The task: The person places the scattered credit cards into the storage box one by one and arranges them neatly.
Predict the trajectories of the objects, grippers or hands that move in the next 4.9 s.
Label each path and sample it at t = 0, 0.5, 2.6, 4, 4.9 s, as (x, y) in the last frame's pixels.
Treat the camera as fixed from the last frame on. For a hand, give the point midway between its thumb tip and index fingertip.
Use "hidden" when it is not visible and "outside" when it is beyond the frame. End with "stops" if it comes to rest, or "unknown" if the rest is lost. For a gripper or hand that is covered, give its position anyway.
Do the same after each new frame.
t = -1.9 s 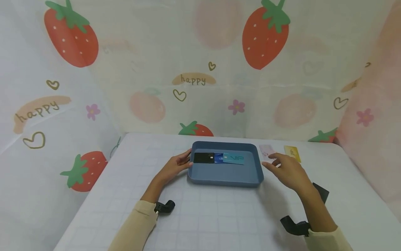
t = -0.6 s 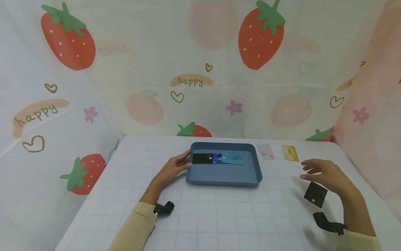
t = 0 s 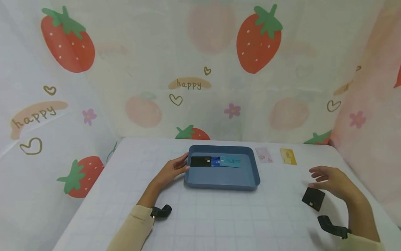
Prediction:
right hand: (298, 174) (303, 183) unknown

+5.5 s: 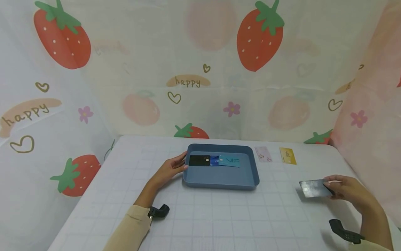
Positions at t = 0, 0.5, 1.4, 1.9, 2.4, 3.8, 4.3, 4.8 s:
black credit card: (316, 188) (307, 182) (293, 174) (281, 175) (274, 177) (259, 176) (247, 173) (238, 170)
right hand: (313, 179) (305, 175) (291, 168) (280, 168) (273, 168) (259, 168) (248, 164) (240, 162)

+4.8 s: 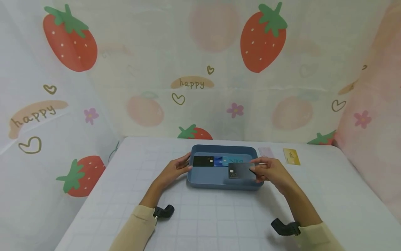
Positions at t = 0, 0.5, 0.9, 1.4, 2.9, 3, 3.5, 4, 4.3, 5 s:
black credit card: (242, 171) (234, 169) (227, 168) (221, 170) (205, 175) (205, 175) stops
right hand: (244, 162) (236, 161) (230, 160) (222, 162) (208, 166) stops

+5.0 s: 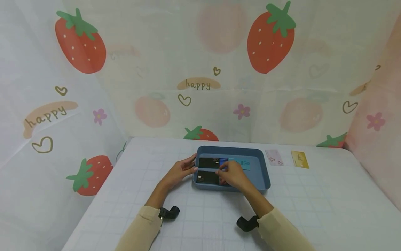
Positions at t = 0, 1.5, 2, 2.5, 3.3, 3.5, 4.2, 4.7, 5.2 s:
right hand: (214, 167) (220, 166) (224, 164) (231, 160) (249, 150) (252, 149) (263, 147) (267, 148) (269, 151)

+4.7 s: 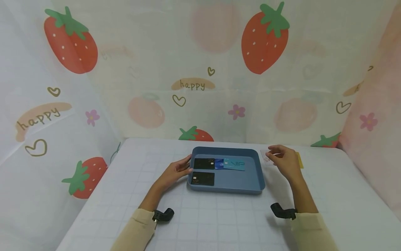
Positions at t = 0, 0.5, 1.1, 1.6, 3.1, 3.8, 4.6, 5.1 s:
right hand: (261, 148) (264, 151) (264, 153) stops

